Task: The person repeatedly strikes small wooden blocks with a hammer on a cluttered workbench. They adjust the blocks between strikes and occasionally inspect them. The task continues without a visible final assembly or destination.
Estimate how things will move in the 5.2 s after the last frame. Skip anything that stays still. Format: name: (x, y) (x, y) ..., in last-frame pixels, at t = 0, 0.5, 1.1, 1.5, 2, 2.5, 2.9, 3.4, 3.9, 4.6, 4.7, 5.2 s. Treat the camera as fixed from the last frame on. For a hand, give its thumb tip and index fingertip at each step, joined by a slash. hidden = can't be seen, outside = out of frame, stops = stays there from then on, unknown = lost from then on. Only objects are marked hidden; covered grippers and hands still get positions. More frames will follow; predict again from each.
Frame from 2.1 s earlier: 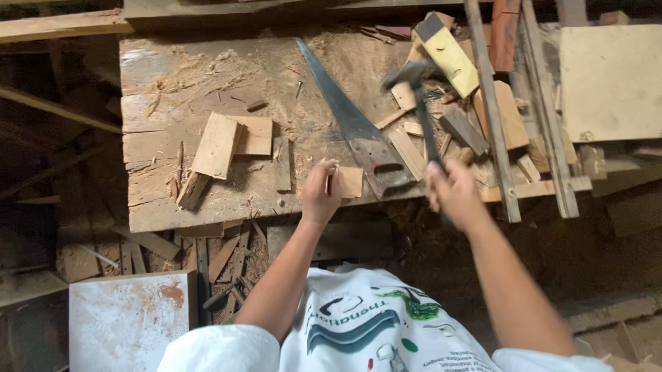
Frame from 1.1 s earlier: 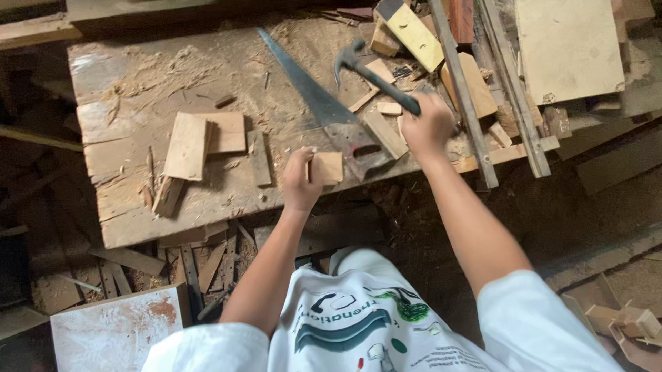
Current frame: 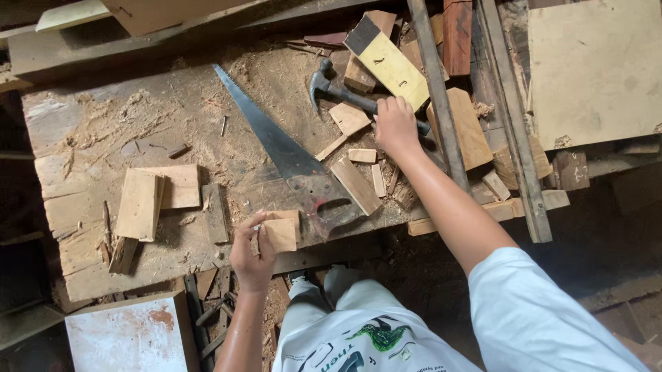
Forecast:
claw hammer with black handle: (362, 103) (366, 106) (303, 250) (293, 271) (290, 272) (304, 267) (297, 262) (275, 288) (280, 276) (288, 275) (282, 285) (283, 270)
right hand: (378, 121)/(381, 111) (381, 140)/(386, 146) (317, 289)/(329, 297) (299, 305)/(315, 309) (296, 306)/(312, 309) (302, 293)/(311, 294) (303, 289)/(305, 253) (282, 301)/(273, 277) (290, 299)/(285, 270) (297, 298)/(293, 270) (290, 300)/(282, 276) (296, 293)/(285, 267)

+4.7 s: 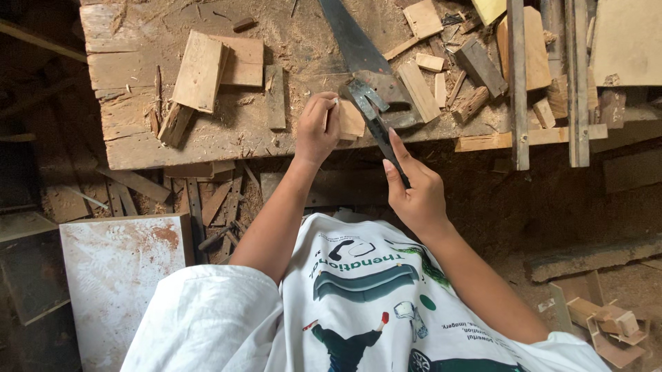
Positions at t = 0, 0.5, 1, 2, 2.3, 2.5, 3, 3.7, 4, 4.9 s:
claw hammer with black handle: (384, 139) (375, 136) (380, 143) (401, 148) (411, 135) (409, 108) (378, 82) (431, 70) (446, 69) (343, 68)
thin wooden square with nail: (351, 119) (350, 122) (348, 121) (348, 113) (343, 109) (342, 107) (347, 113) (379, 137) (387, 138) (343, 122)
left hand: (337, 106)/(332, 107) (338, 107)/(334, 108) (335, 110)/(332, 105) (355, 130)/(335, 94) (357, 122)/(340, 103) (352, 119)/(340, 98) (354, 132)/(340, 95) (388, 163)/(389, 110) (399, 170)/(400, 115) (345, 142)/(326, 90)
right hand: (385, 160)/(391, 126) (381, 165)/(382, 130) (380, 166)/(386, 132) (400, 169)/(410, 141) (390, 153)/(398, 164) (384, 127)/(397, 133) (359, 102)/(367, 104) (400, 117)/(415, 102) (411, 116)/(425, 98) (347, 102)/(355, 97)

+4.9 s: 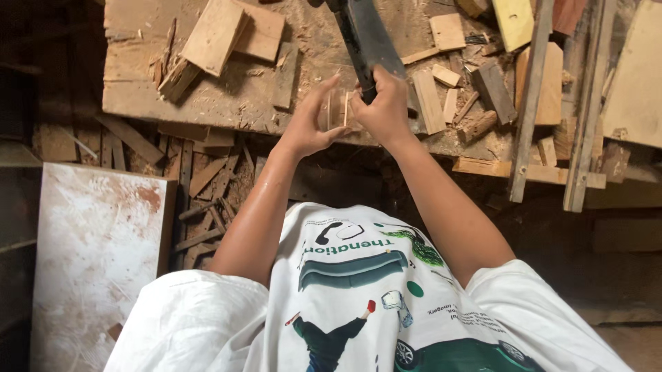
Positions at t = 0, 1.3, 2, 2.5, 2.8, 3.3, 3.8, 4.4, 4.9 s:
claw hammer with black handle: (357, 54) (361, 67) (360, 66) (411, 81) (418, 121) (413, 146) (413, 144) (374, 139) (384, 144)
thin wooden square with nail: (345, 110) (342, 111) (351, 108) (355, 104) (354, 107) (359, 110) (362, 111) (353, 115) (360, 116)
left hand: (344, 131)/(336, 74) (350, 132)/(341, 84) (352, 130)/(341, 93) (349, 126)/(337, 91) (345, 128)/(337, 89) (347, 129)/(344, 93) (349, 130)/(346, 92) (349, 131)/(345, 92) (347, 132)/(344, 97)
right hand: (354, 90)/(363, 86) (346, 88)/(355, 87) (345, 81)/(356, 90) (414, 106)/(408, 119) (416, 140)/(407, 150) (409, 166)/(401, 171) (407, 166)/(401, 166) (374, 170)/(383, 132) (373, 171)/(392, 134)

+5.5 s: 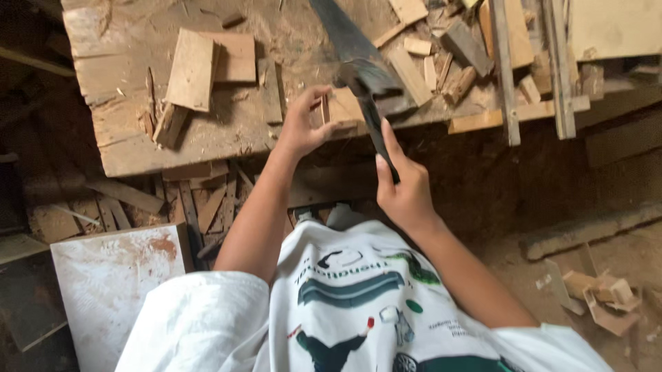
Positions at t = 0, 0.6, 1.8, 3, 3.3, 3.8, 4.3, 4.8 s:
claw hammer with black handle: (375, 126) (380, 153) (401, 127) (397, 119) (395, 117) (391, 123) (389, 118) (385, 121)
small L-shaped wooden block assembly: (327, 110) (330, 115) (331, 111) hidden hidden hidden (354, 124) (347, 124)
right hand: (382, 157)/(390, 118) (390, 177)/(388, 149) (427, 125)/(392, 125) (414, 116)/(385, 124) (411, 115)/(383, 125) (410, 136)/(398, 112) (400, 145)/(399, 112) (396, 150)/(398, 116)

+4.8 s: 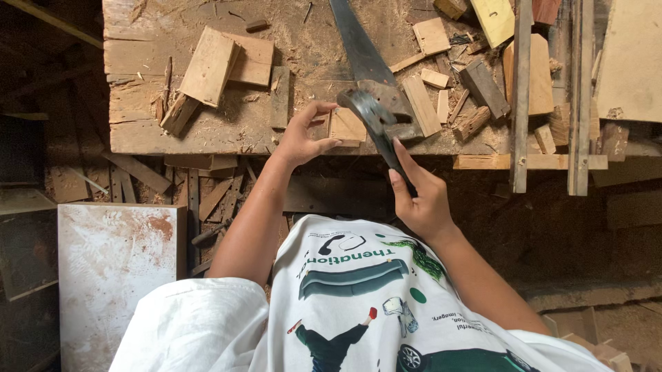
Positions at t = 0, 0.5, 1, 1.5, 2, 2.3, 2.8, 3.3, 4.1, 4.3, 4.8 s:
claw hammer with black handle: (385, 145) (375, 153) (392, 174) (394, 157) (417, 167) (386, 191) (349, 142) (348, 139) (338, 140) (342, 144) (350, 147)
thin wooden square with nail: (348, 124) (345, 125) (349, 123) (349, 97) (334, 78) (300, 123) (303, 127) (307, 127) (309, 125) (307, 128) (327, 122)
small L-shaped wooden block assembly: (348, 142) (333, 138) (320, 124) (356, 114) stops
left hand: (340, 144)/(336, 108) (341, 141)/(335, 107) (340, 142)/(337, 106) (340, 115)/(334, 88) (322, 86)/(325, 72) (284, 122)/(287, 113) (304, 123)/(301, 115) (309, 126)/(297, 113) (306, 122)/(301, 115) stops
right hand: (392, 174)/(397, 142) (381, 177)/(383, 146) (386, 189)/(393, 181) (394, 176)/(402, 172) (413, 186)/(413, 191) (388, 205)/(393, 203) (348, 155)/(358, 161) (347, 155)/(352, 164) (339, 158)/(347, 166) (337, 158)/(347, 169) (347, 161)/(353, 170)

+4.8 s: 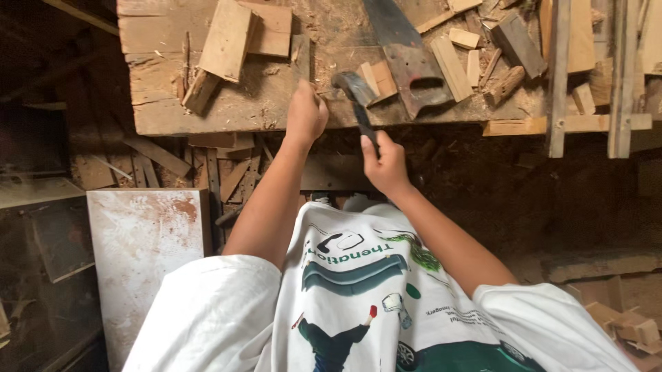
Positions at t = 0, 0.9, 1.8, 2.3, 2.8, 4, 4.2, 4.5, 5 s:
claw hammer with black handle: (363, 121) (423, 62) (398, 64) (399, 61) (432, 92) (395, 109) (387, 110) (393, 115) (395, 112)
thin wooden square with nail: (339, 96) (386, 81) (367, 81) (367, 79) (371, 85) (367, 91) (364, 94) (366, 92) (367, 88)
small L-shaped wooden block assembly: (379, 81) (379, 81) (367, 87) (363, 67) (366, 24) (340, 71) (338, 75) (336, 76) (331, 73)
left hand: (316, 95)/(311, 88) (373, 115)/(344, 62) (360, 106)/(347, 61) (363, 106)/(349, 61) (360, 107)/(355, 65) stops
right hand: (361, 137)/(367, 146) (395, 83)/(412, 80) (375, 81)/(389, 79) (381, 75)/(392, 79) (418, 100)/(419, 108) (398, 134)/(404, 99) (394, 134)/(399, 101) (394, 137)/(401, 105) (399, 140)/(406, 110)

